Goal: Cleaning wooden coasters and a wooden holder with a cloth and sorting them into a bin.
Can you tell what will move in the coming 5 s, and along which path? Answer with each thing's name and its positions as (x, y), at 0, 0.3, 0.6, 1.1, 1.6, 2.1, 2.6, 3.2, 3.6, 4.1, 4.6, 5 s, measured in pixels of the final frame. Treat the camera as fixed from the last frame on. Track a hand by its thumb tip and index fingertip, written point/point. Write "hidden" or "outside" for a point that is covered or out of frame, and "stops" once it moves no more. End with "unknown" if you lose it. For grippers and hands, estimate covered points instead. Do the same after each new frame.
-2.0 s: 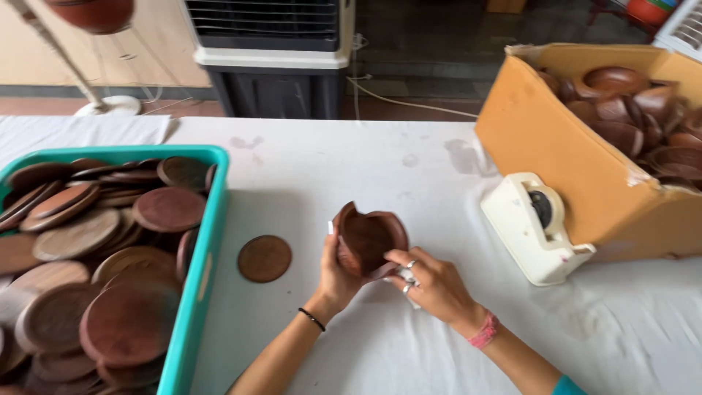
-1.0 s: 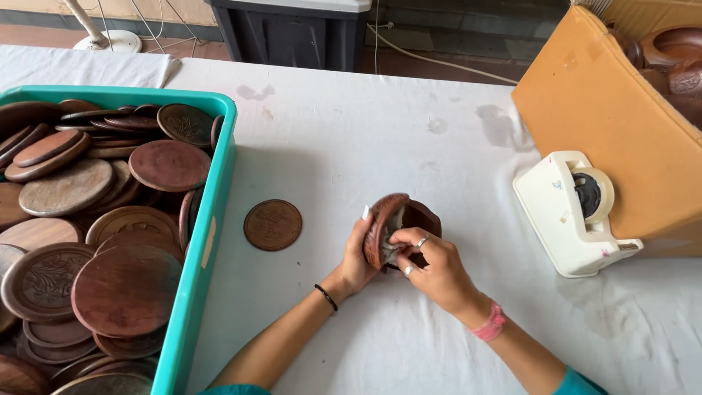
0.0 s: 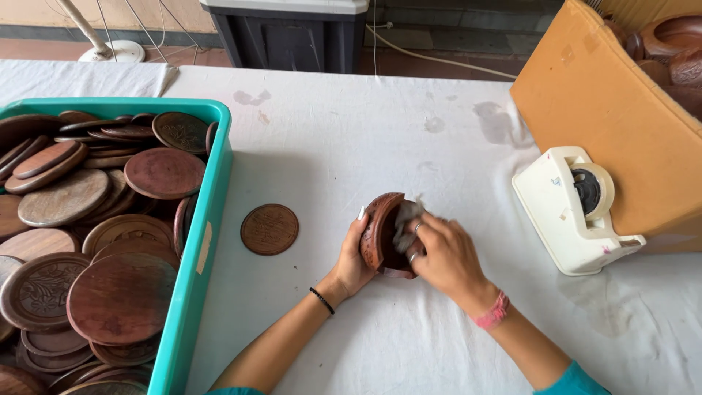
carved wooden coaster holder: (391, 233) (388, 233) (391, 233) (392, 234) (395, 233) (395, 234) (388, 230) (405, 271) (407, 260) (397, 242) (393, 233) (393, 231)
small white cloth: (408, 225) (402, 220) (402, 223) (412, 227) (390, 240) (399, 226) (418, 218) (446, 208) (466, 201) (401, 216) (414, 216) (417, 209)
left hand: (362, 213)/(398, 214) (360, 216)/(396, 217) (361, 221)/(398, 225) (363, 217)/(401, 220) (359, 218)/(399, 222) (366, 223)/(401, 220) (373, 237)/(364, 196) (372, 227)/(388, 244) (361, 217)/(391, 237) (373, 221)/(393, 226) (365, 216)/(388, 213) (363, 216)/(386, 216)
right hand: (418, 241)/(413, 224) (411, 244)/(403, 236) (408, 248)/(396, 244) (424, 252)/(419, 231) (395, 271)/(394, 256) (394, 262)/(393, 253) (403, 244)/(388, 237) (422, 267)/(415, 272) (462, 208)/(466, 194) (411, 239)/(407, 225) (424, 245)/(418, 213) (420, 234)/(417, 200)

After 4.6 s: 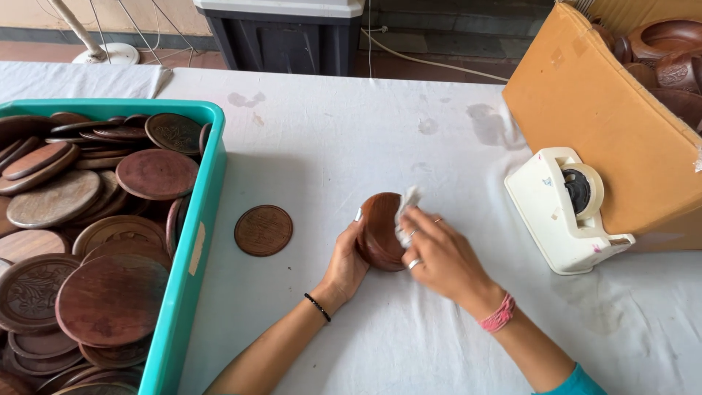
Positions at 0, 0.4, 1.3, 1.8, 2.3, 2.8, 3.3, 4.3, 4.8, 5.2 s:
carved wooden coaster holder: (386, 232) (386, 230) (387, 228) (422, 236) (419, 241) (409, 252) (428, 252) (413, 246) (415, 248) (427, 253)
small white cloth: (407, 215) (410, 208) (409, 214) (447, 210) (442, 218) (420, 222) (451, 210) (427, 202) (425, 218) (455, 215)
left hand: (358, 215)/(381, 212) (356, 214)/(379, 215) (389, 234)/(391, 218) (417, 285)/(422, 256) (414, 287)/(422, 259) (410, 282)/(415, 267) (429, 307)/(422, 283) (420, 284)/(417, 248) (426, 290)/(418, 259) (429, 304)/(423, 272)
right hand: (416, 243)/(411, 212) (412, 233)/(409, 199) (410, 232)/(399, 199) (445, 222)/(429, 198) (438, 238)/(427, 209) (402, 261)/(399, 225) (462, 210)/(443, 215) (453, 211)/(444, 186) (456, 208)/(423, 209) (474, 215)/(449, 208)

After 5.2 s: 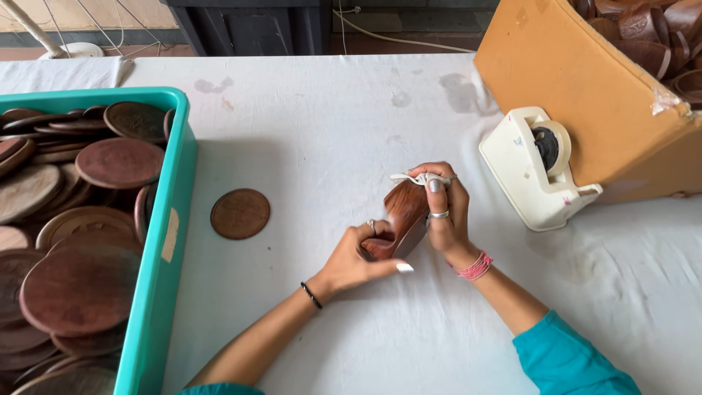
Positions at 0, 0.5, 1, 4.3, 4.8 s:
carved wooden coaster holder: (399, 219) (389, 220) (391, 219) (363, 213) (365, 215)
small white cloth: (421, 179) (417, 188) (420, 205) (371, 212) (354, 208)
left hand: (405, 269)/(398, 240) (395, 257)/(386, 260) (397, 258)/(397, 250) unknown
right hand: (438, 176)/(416, 173) (429, 188)/(402, 186) (429, 189)/(404, 183) (349, 251)/(384, 240) (342, 263)/(373, 244)

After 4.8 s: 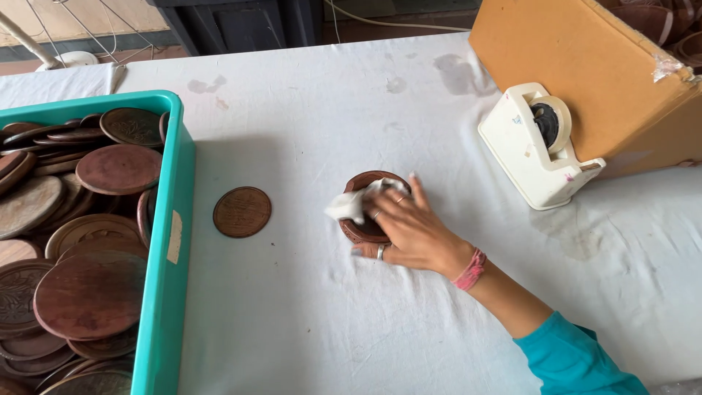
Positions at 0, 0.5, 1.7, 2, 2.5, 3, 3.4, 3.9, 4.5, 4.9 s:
carved wooden coaster holder: (373, 207) (374, 210) (344, 220) (352, 227) (353, 226) (357, 229) (361, 229) (363, 229) (361, 237) (356, 245)
small white cloth: (361, 202) (362, 213) (358, 181) (376, 194) (369, 193) (374, 200) (377, 208) (379, 250) (375, 224) (371, 236)
right hand: (353, 259)/(383, 236) (354, 256)/(368, 221) (369, 223)/(365, 198) (382, 211)/(384, 215) (384, 219)/(384, 219) (381, 238)/(365, 219) (382, 241)/(368, 225) (388, 241)/(370, 227) (377, 243)/(372, 224) (378, 255)/(372, 234)

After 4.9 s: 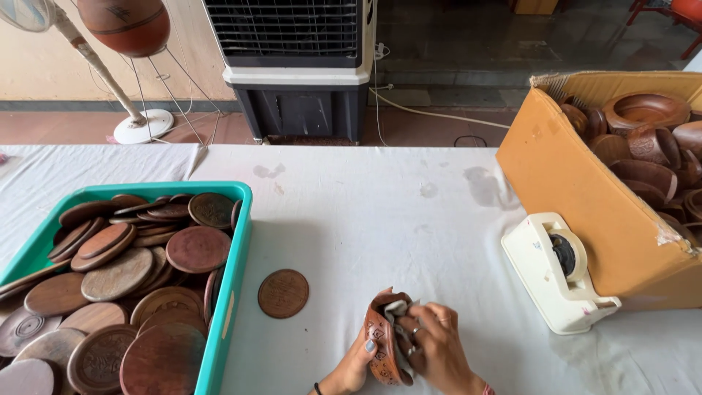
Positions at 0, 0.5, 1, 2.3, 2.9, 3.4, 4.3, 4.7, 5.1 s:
carved wooden coaster holder: (388, 336) (388, 330) (389, 333) (403, 317) (392, 324) (403, 315) (401, 306) (400, 327) (417, 345)
small white cloth: (399, 324) (397, 325) (405, 340) (438, 279) (393, 299) (391, 294) (379, 302) (429, 291) (423, 298)
left hand: (373, 339)/(389, 293) (371, 335)/(387, 292) (371, 339)/(384, 291) (369, 308)/(391, 307) (361, 310)/(386, 308) (362, 308)/(387, 304) (361, 299)/(386, 298) (396, 334)/(397, 322) (424, 381)/(412, 344)
right hand: (403, 343)/(401, 323) (401, 344)/(395, 323) (405, 345)/(401, 341) (430, 312)/(436, 283) (389, 331)/(379, 302) (395, 329)/(379, 293) (378, 339)/(368, 299) (419, 323)/(412, 285) (440, 314)/(415, 299)

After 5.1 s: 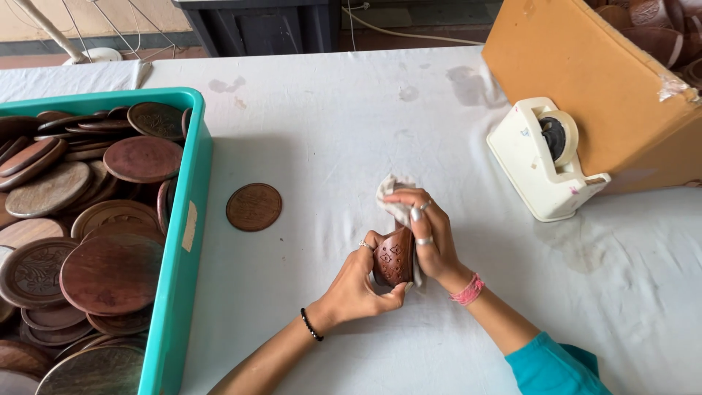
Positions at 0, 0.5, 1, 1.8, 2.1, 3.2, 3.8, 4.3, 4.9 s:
carved wooden coaster holder: (394, 255) (400, 254) (394, 259) (397, 243) (391, 249) (397, 239) (406, 243) (391, 258) (393, 246)
small white cloth: (397, 201) (396, 206) (409, 222) (415, 195) (402, 206) (416, 215) (424, 229) (394, 222) (414, 190)
left hand: (403, 290)/(389, 254) (413, 304)/(400, 270) (404, 294)/(398, 263) (408, 285)/(396, 250) (405, 289)/(392, 249) (402, 282)/(399, 256) (405, 290)/(402, 266) (400, 290)/(393, 271) (399, 285)/(395, 267)
right hand: (416, 213)/(389, 205) (418, 209)/(390, 208) (415, 235)/(402, 219) (422, 228)/(406, 206) (409, 252)/(393, 217) (430, 221)/(411, 198) (440, 199)/(411, 209) (415, 236)/(399, 221) (429, 223)/(418, 187)

